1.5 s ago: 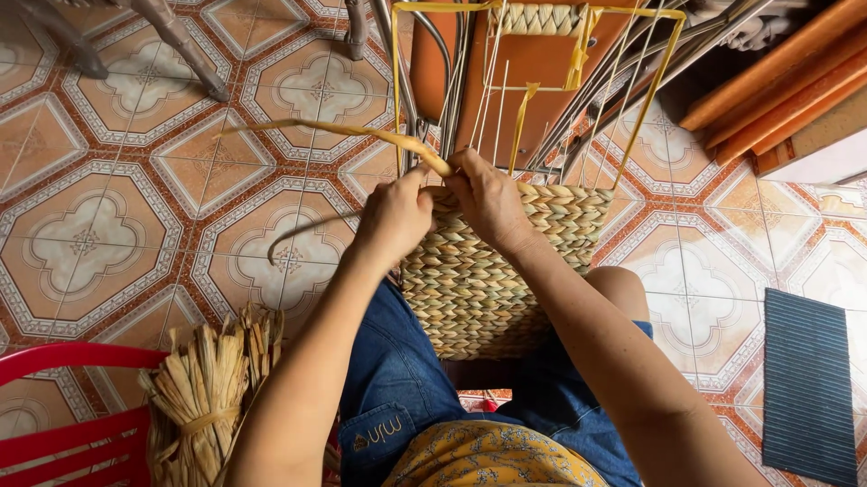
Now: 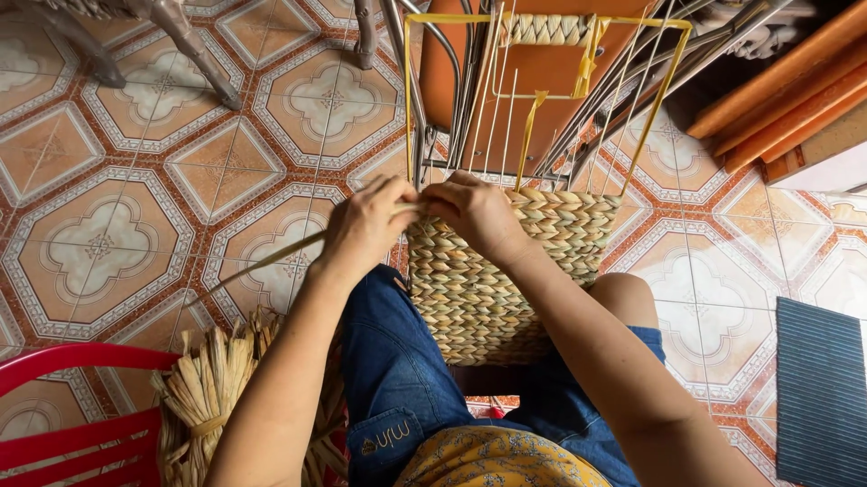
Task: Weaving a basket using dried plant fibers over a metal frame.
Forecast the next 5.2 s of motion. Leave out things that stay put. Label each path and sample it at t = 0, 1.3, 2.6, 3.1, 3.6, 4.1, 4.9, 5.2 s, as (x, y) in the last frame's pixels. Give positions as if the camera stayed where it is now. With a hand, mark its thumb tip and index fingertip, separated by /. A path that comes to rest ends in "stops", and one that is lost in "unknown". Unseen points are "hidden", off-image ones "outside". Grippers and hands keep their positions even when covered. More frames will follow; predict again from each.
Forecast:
long pale dried fiber strand: (404, 207) (415, 157) (353, 123) (414, 89) (325, 214) (282, 166) (316, 215) (325, 120)
shorter tan dried fiber strand: (278, 254) (331, 225) (302, 225) (395, 212) (387, 209) (337, 192) (424, 143) (426, 134)
left hand: (416, 210)/(407, 196) (432, 185)/(415, 138) (401, 185)/(390, 185) (397, 150)/(409, 149) (356, 186)/(358, 181) (403, 194)/(411, 197) (400, 190)/(418, 184) (407, 182)/(415, 176)
right hand: (428, 203)/(428, 191) (435, 170)/(435, 168) (425, 172)/(428, 161) (409, 168)/(427, 173) (386, 179)/(400, 176) (378, 175)/(392, 167) (427, 175)/(435, 140) (430, 179)/(430, 165)

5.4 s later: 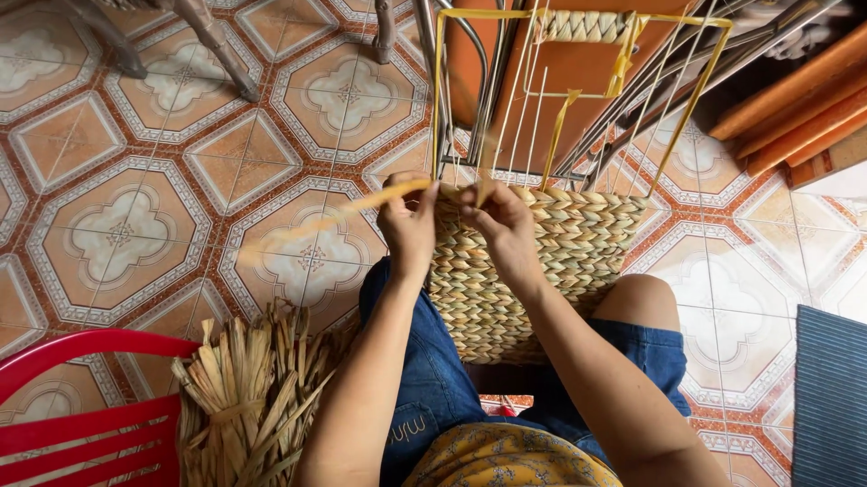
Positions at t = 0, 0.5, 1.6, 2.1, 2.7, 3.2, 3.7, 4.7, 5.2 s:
long pale dried fiber strand: (339, 212) (519, 273) (525, 317) (518, 328) (560, 336) (598, 85) (621, 216) (609, 210) (571, 183)
shorter tan dried fiber strand: (485, 169) (439, 227) (486, 181) (482, 182) (480, 192) (473, 190) (517, 227) (536, 145) (501, 184)
left hand: (432, 185)/(428, 180) (436, 188)/(449, 180) (458, 172)/(468, 166) (468, 176)/(471, 173) (466, 172)/(466, 173) (465, 173)/(467, 171) (477, 180)/(484, 175) (480, 172)/(473, 177) (479, 172)/(487, 171)
right hand: (466, 212)/(465, 204) (449, 268)/(434, 264) (501, 189)/(518, 187) (488, 174)/(494, 183) (501, 213)/(497, 198) (486, 161)/(480, 153) (513, 191)/(538, 185) (516, 182)/(510, 167) (502, 188)/(517, 167)

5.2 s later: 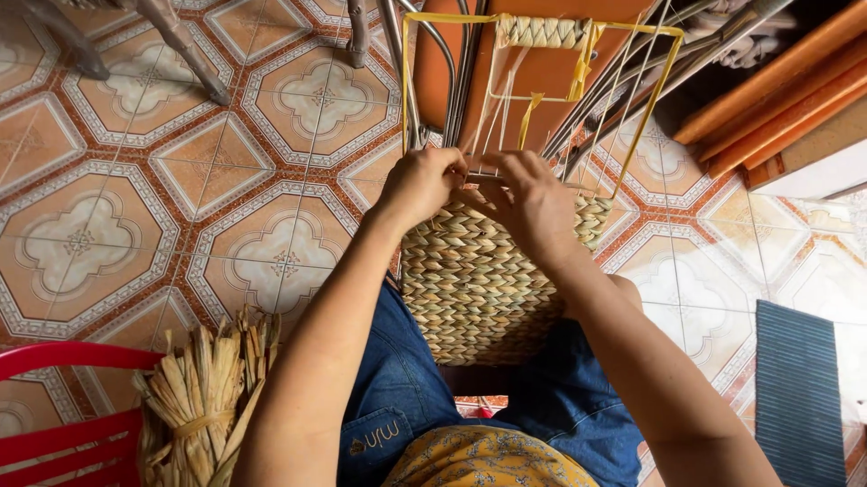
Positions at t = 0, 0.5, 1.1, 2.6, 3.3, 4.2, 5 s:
wire basket frame with woven panel: (507, 219) (489, 223) (485, 229) (496, 226) (504, 230) stops
long pale dried fiber strand: (542, 185) (514, 210) (551, 153) (533, 210) (523, 207) (542, 219) (580, 233)
shorter tan dried fiber strand: (474, 187) (466, 196) hidden (494, 196) (517, 155) (500, 194) (540, 209)
left hand: (453, 175)/(461, 174) (441, 168)/(433, 161) (463, 185)/(457, 190) (485, 167)/(483, 165) (488, 175)/(485, 174) (452, 170)/(457, 166) (500, 168)/(498, 166)
right hand: (475, 191)/(489, 170) (501, 195)/(510, 194) (485, 182)/(482, 180) (524, 215)/(530, 212) (502, 189)/(503, 188) (536, 196)/(545, 197) (593, 277)/(584, 270)

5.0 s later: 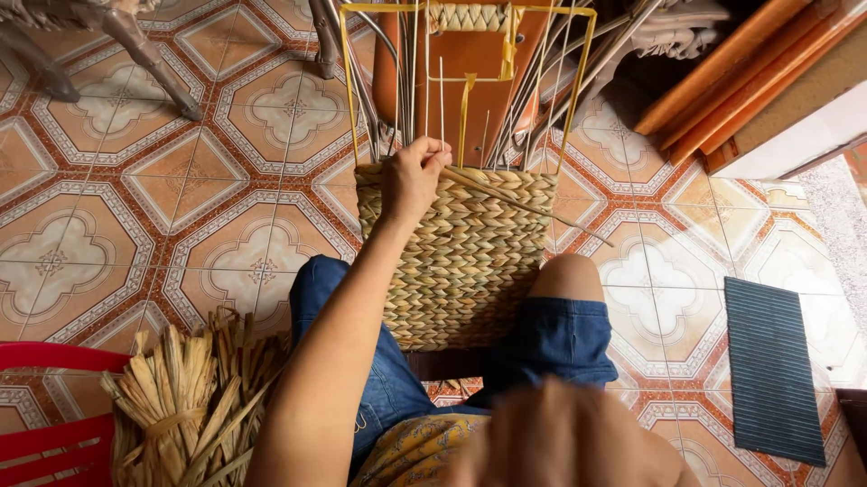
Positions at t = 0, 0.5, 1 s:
right hand: (519, 231)/(512, 226) (546, 269)/(537, 262) (562, 322)/(548, 314)

